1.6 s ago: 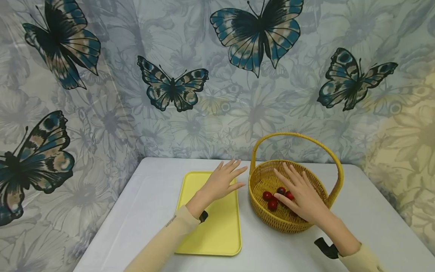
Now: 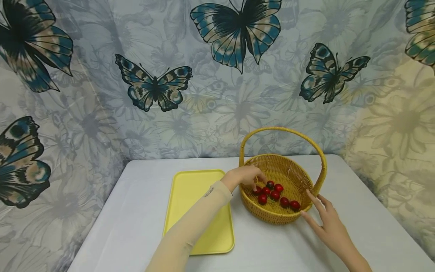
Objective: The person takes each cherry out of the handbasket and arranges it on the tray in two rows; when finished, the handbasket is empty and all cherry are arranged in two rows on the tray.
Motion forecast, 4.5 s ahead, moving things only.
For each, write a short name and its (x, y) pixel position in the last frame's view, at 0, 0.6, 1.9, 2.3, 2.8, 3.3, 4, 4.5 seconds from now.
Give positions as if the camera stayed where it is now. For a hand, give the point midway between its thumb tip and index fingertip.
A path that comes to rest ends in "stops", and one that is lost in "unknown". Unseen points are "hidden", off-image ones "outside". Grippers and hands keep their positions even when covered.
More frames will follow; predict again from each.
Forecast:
red cherry: (257, 191) (257, 191) (257, 187) (259, 185) (260, 185) (258, 184) (245, 183) (227, 180)
left hand: (269, 188) (265, 189) (265, 188) (266, 187) (267, 186) (265, 185) (251, 183) (233, 181)
right hand: (311, 202) (309, 196) (303, 191) stops

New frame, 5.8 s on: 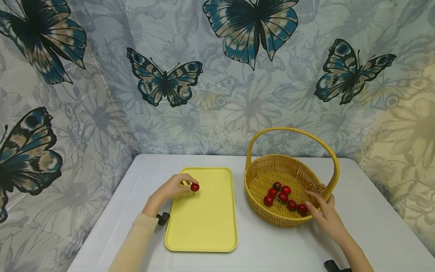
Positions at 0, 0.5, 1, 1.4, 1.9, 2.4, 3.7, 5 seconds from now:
left hand: (201, 187) (199, 191) (198, 192) (198, 192) (197, 192) (199, 189) (250, 192) (278, 199)

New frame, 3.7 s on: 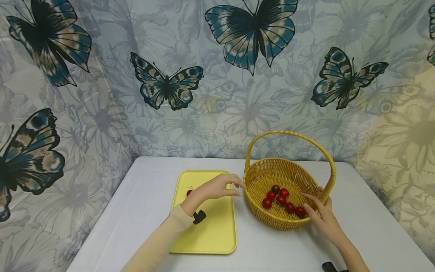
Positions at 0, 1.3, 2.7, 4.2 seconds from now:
left hand: (249, 193) (277, 201) (275, 206) (279, 201)

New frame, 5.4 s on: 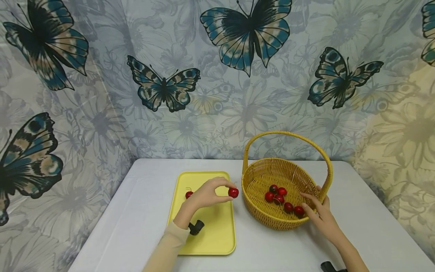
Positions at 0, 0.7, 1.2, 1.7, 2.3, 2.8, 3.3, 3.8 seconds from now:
red cherry: (233, 193) (214, 192) (205, 194) (201, 195) stops
left hand: (241, 195) (221, 195) (212, 196) (208, 197) (206, 197) (205, 196) (206, 195) (215, 194)

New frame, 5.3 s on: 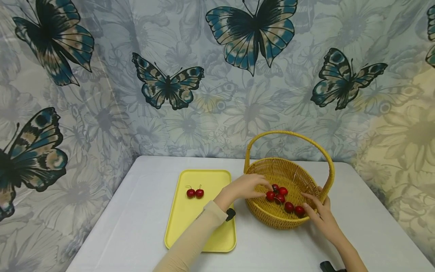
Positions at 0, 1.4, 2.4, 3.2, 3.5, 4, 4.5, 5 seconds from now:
red cherry: (270, 196) (269, 197) (271, 194) (258, 190) (250, 188) (235, 186) (221, 189) (212, 190)
left hand: (275, 195) (278, 202) (281, 198) (269, 194) (261, 192) (243, 189) (230, 191) (220, 192)

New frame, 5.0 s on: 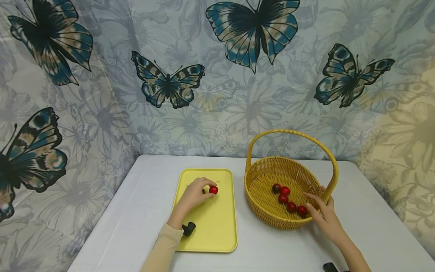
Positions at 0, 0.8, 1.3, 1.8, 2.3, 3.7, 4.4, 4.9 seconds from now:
left hand: (222, 192) (218, 193) (218, 193) (219, 192) (229, 189) (278, 188) (283, 189) (284, 188)

